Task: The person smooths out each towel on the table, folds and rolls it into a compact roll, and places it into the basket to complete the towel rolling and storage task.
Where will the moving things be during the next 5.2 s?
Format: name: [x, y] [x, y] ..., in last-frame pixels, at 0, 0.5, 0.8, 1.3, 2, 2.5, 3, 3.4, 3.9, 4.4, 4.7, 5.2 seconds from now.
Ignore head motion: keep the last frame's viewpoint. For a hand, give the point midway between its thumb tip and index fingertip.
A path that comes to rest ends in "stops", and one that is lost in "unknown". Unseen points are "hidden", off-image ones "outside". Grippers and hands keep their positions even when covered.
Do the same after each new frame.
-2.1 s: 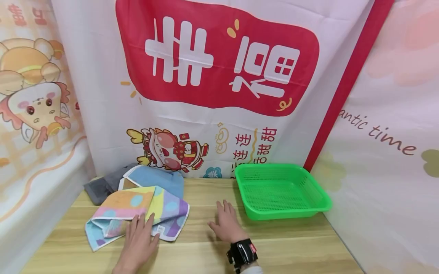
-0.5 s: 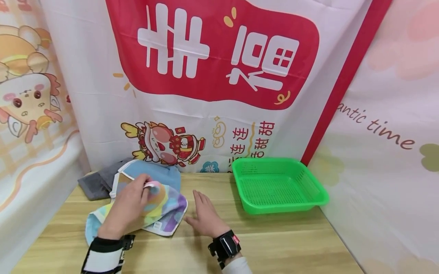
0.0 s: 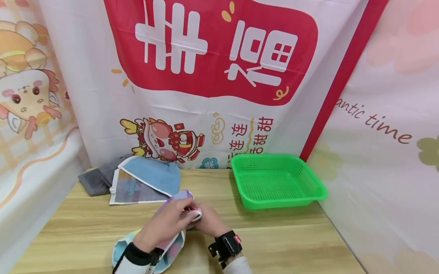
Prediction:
pastel striped polka-dot towel: [168, 242] [199, 231] [204, 234] [204, 232] [201, 233] [192, 246] [182, 251] [181, 247] [175, 239] [173, 238] [175, 234] [184, 234]
left hand: [194, 210] [174, 213] [179, 224] [185, 226] [171, 232] [167, 238] [165, 231] [157, 227] [142, 216] [124, 219] [123, 217] [121, 215]
right hand: [183, 217] [216, 210] [224, 228] [224, 210] [218, 207] [196, 209] [201, 222] [204, 216] [210, 217] [217, 219] [231, 210] [248, 206]

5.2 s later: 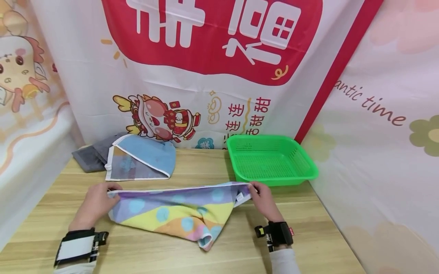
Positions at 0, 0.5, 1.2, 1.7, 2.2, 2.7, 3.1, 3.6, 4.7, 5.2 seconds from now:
pastel striped polka-dot towel: [180, 212] [183, 212] [184, 214] [189, 214] [186, 213] [187, 211] [187, 210] [187, 210] [192, 209] [192, 209]
left hand: [117, 193] [123, 182] [131, 212] [134, 213] [129, 210] [135, 208] [133, 209] [132, 210] [134, 204] [127, 201]
right hand: [243, 186] [243, 179] [238, 203] [254, 191] [253, 204] [241, 215] [241, 210] [240, 217] [248, 212] [249, 214]

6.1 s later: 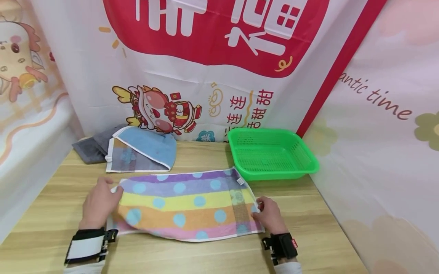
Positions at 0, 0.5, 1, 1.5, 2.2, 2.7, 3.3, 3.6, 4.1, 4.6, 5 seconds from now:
pastel striped polka-dot towel: [185, 203] [181, 205] [186, 211] [186, 212] [185, 215] [185, 217] [188, 211] [189, 203] [190, 196] [189, 205] [190, 206]
left hand: [113, 183] [127, 197] [137, 204] [131, 189] [134, 186] [134, 185] [133, 174] [131, 167] [129, 167] [123, 197] [121, 207]
right hand: [251, 209] [234, 202] [238, 210] [231, 192] [231, 186] [234, 192] [241, 180] [244, 171] [246, 172] [246, 200] [250, 208]

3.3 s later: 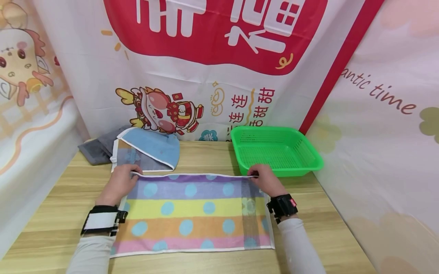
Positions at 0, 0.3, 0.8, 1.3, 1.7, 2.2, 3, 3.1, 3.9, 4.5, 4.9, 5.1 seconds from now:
pastel striped polka-dot towel: [191, 210] [192, 201] [194, 195] [193, 203] [194, 204] [195, 206] [196, 205] [195, 205] [204, 199] [206, 198] stops
left hand: [137, 174] [135, 167] [133, 167] [128, 197] [126, 206] [128, 222] [141, 205] [141, 206] [151, 199] [155, 200] stops
right hand: [244, 178] [247, 169] [249, 170] [249, 198] [253, 206] [250, 216] [239, 201] [237, 203] [244, 199] [258, 190] [269, 194] [268, 196]

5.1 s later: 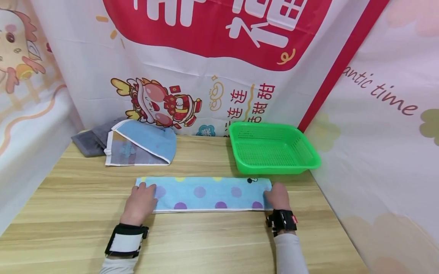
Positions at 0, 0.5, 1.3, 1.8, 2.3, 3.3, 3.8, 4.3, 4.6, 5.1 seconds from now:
pastel striped polka-dot towel: [203, 194] [211, 196] [210, 195] [208, 195] [205, 194] [199, 185] [196, 188] [191, 191] stops
left hand: [153, 195] [161, 196] [167, 193] [168, 191] [182, 188] [187, 173] [181, 171] [157, 188] [164, 183] [177, 194]
right hand: [265, 193] [271, 196] [260, 175] [243, 169] [222, 166] [178, 178] [195, 173] [206, 188] stops

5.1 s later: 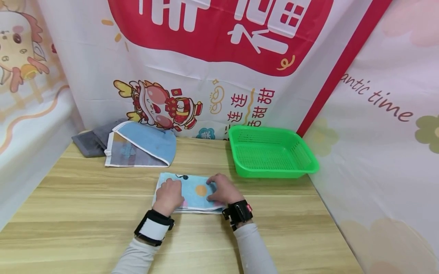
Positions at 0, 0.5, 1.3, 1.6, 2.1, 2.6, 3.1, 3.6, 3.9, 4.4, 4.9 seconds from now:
pastel striped polka-dot towel: [191, 193] [190, 193] [192, 190] [192, 189] [193, 185] [194, 184] [194, 182] [195, 182] [195, 179] [195, 176] [195, 174]
left hand: [176, 195] [179, 187] [191, 179] [190, 182] [181, 203] [181, 210] [182, 203] [183, 198] [188, 196] [191, 192] [194, 185]
right hand: [204, 192] [203, 198] [191, 207] [188, 205] [188, 200] [194, 199] [193, 196] [198, 200] [199, 197] [198, 191] [200, 192]

